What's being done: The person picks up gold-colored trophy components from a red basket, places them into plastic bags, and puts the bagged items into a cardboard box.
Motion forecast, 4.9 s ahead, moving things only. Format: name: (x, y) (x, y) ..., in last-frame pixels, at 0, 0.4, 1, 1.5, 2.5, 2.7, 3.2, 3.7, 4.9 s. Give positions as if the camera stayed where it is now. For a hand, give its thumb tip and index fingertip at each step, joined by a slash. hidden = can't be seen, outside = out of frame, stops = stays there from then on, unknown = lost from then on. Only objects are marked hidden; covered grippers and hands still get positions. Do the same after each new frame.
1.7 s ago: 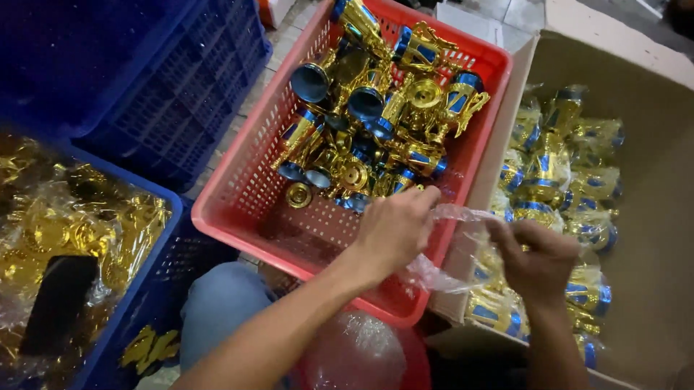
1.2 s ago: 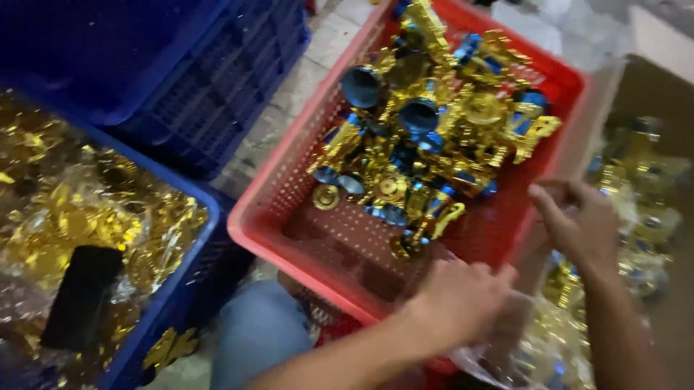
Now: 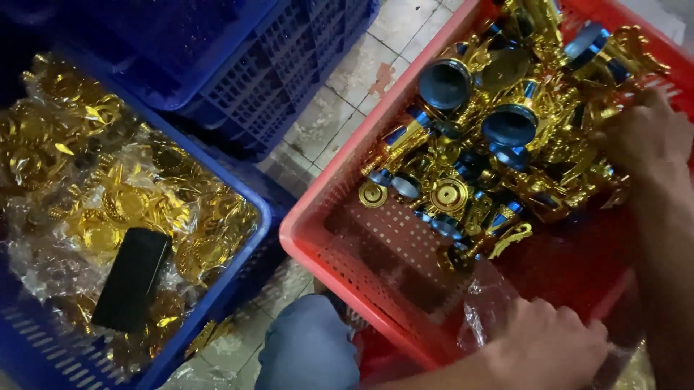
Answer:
clear plastic bag: (488, 309) outside outside outside outside outside outside outside (584, 346)
gold and blue trophy cup: (618, 146) (684, 165) outside outside outside outside outside outside outside
left hand: (587, 365)/(581, 338) (587, 383)/outside outside outside/(690, 359) outside outside outside outside (581, 326)/(601, 287)
right hand: (584, 134)/(605, 128) outside outside outside outside outside outside outside outside

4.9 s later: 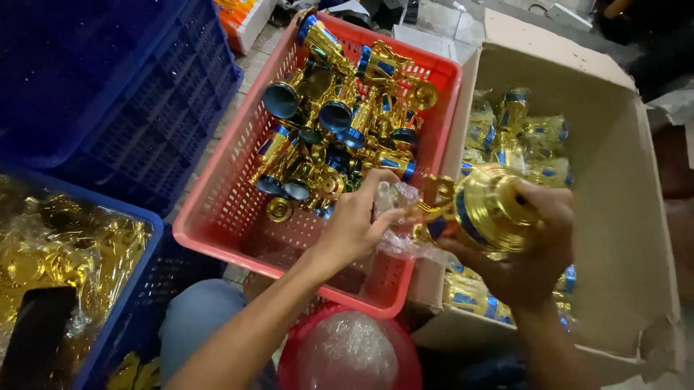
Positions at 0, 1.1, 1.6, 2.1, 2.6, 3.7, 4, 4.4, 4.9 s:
clear plastic bag: (403, 222) (400, 227) (381, 251) (363, 253) (392, 240) (469, 161) (458, 157) (405, 191) (374, 218)
gold and blue trophy cup: (472, 211) (511, 218) (445, 206) (400, 216) hidden (464, 153) (443, 157) (394, 184) (387, 203)
left hand: (397, 211)/(395, 181) (390, 193)/(386, 196) (382, 180)/(384, 183) (378, 193)/(385, 187) (398, 205)/(411, 198) (416, 200)/(409, 210) (448, 234)/(422, 238) (402, 207)/(381, 210) (381, 194)/(368, 199)
right hand: (449, 246)/(528, 192) (471, 252)/(587, 204) (435, 238)/(506, 191) (392, 249)/(401, 196) (373, 241)/(378, 219) (443, 190)/(469, 171) (445, 180)/(503, 157) (409, 205)/(417, 214) (381, 229)/(383, 210)

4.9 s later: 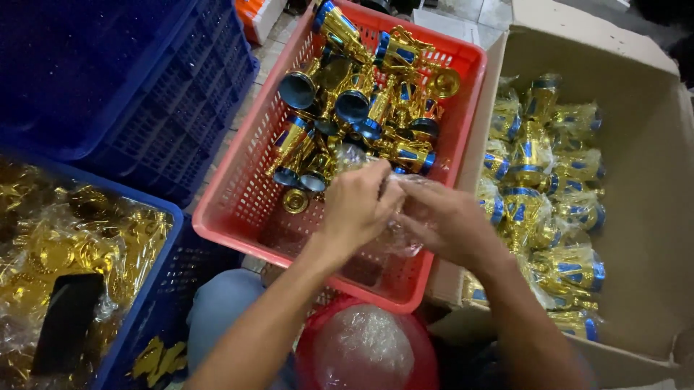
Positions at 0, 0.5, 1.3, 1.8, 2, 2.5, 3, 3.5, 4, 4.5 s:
clear plastic bag: (390, 211) (408, 216) (424, 223) (410, 219) (408, 226) (406, 231) (396, 227) (438, 216) (412, 245) (406, 252)
gold and blue trophy cup: (405, 195) (397, 216) (413, 219) (398, 217) (391, 226) (398, 233) (386, 229) (447, 231) (410, 251) (407, 255)
left hand: (398, 187)/(385, 191) (369, 195)/(363, 186) (377, 227)/(407, 210) (372, 194)/(368, 192) (372, 204)/(372, 195) (371, 204)/(357, 211) (364, 192)/(363, 171) (376, 163)/(375, 171) (448, 218)/(440, 196) (431, 202)/(434, 204)
right hand: (397, 222)/(401, 203) (452, 191)/(453, 189) (480, 203)/(473, 194) (498, 210)/(477, 216) (479, 234)/(478, 228) (470, 213)/(483, 225) (469, 222)/(471, 215) (518, 179)/(494, 156) (442, 185)/(436, 206) (421, 219)/(444, 200)

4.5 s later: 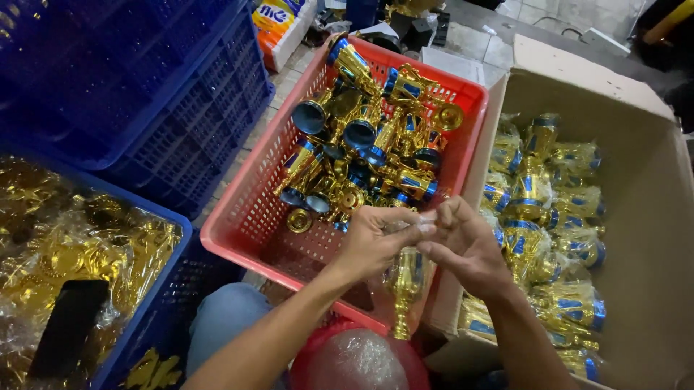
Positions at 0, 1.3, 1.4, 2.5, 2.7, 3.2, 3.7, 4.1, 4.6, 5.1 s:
clear plastic bag: (406, 276) (392, 307) (395, 305) (420, 292) (425, 293) (421, 279) (427, 262) (411, 252) (406, 256) (410, 250)
gold and blue trophy cup: (406, 280) (391, 311) (394, 309) (419, 295) (424, 295) (418, 282) (425, 269) (409, 257) (404, 258) (408, 251)
left hand: (430, 229)/(434, 231) (424, 238)/(438, 220) (422, 234)/(437, 218) (418, 246)/(426, 249) (427, 247)/(430, 257) (429, 251)/(423, 254) (433, 218)/(432, 224) (421, 213)/(423, 210) (414, 220)/(416, 215) (416, 218)/(410, 218)
right hand: (421, 245)/(444, 228) (388, 258)/(394, 276) (389, 256)/(395, 280) (426, 257)/(419, 266) (436, 252)/(431, 253) (426, 242)/(424, 240) (431, 236)/(447, 191) (423, 227)/(420, 207) (416, 225)/(412, 207) (422, 221)/(417, 205)

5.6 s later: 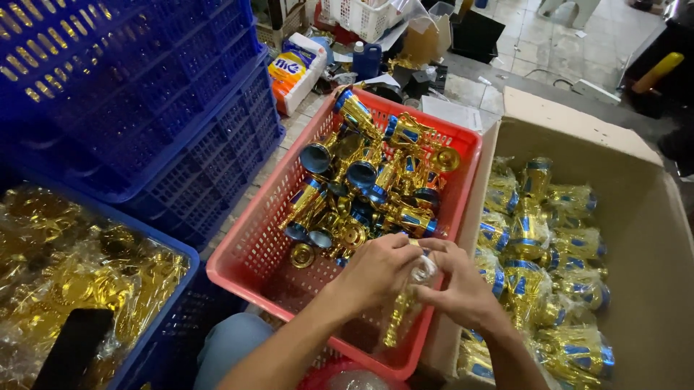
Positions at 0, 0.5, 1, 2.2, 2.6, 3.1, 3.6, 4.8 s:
clear plastic bag: (408, 292) (410, 286) (410, 279) (393, 280) (389, 273) (413, 270) (408, 254) (429, 293)
gold and blue trophy cup: (406, 297) (410, 288) (409, 280) (391, 282) (387, 276) (413, 273) hidden (429, 296)
left hand: (418, 262)/(415, 260) (419, 261)/(416, 260) (417, 253)/(415, 255) (403, 229)/(404, 231) (395, 220)/(393, 227) (416, 242)/(407, 249) (431, 278)/(428, 269) (416, 264)/(418, 262)
right hand: (415, 283)/(417, 281) (426, 269)/(421, 252) (430, 267)/(437, 273) (411, 273)/(414, 259) (404, 279)/(402, 286) (420, 258)/(411, 266) (420, 274)/(413, 278) (427, 263)/(428, 268)

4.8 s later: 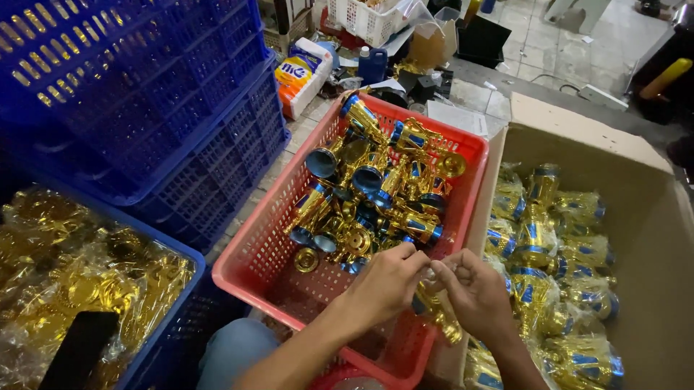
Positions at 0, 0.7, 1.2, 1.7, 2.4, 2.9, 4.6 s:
clear plastic bag: (436, 301) (427, 288) (422, 275) (433, 312) (419, 293) (415, 261) (469, 250)
gold and blue trophy cup: (436, 304) (427, 291) (419, 281) (433, 315) (419, 295) (415, 263) (467, 250)
left hand: (423, 272)/(425, 270) (426, 265)/(428, 262) (425, 263)/(428, 262) (426, 268)/(427, 270) (412, 252)/(409, 256) (400, 237)/(405, 236) (477, 277)/(460, 254)
right hand: (434, 271)/(435, 276) (430, 274)/(449, 257) (425, 267)/(429, 258) (423, 288)/(425, 286) (426, 286)/(442, 302) (455, 303)/(470, 267) (500, 320)/(465, 305)

